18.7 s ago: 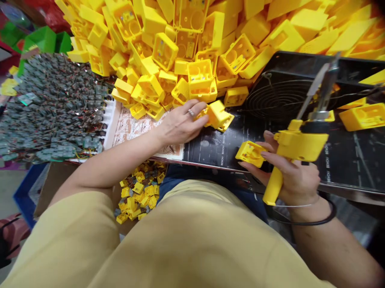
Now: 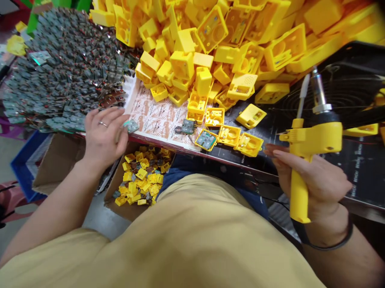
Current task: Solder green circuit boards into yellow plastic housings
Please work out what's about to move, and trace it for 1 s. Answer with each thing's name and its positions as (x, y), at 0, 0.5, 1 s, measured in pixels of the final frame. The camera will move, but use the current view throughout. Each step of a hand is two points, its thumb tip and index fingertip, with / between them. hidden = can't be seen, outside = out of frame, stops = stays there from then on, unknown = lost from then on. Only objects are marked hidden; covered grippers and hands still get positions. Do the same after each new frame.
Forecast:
green circuit board: (131, 126) (156, 126) (193, 127)
left hand: (131, 127)/(135, 117) (129, 131)/(138, 122) (204, 151)/(205, 124)

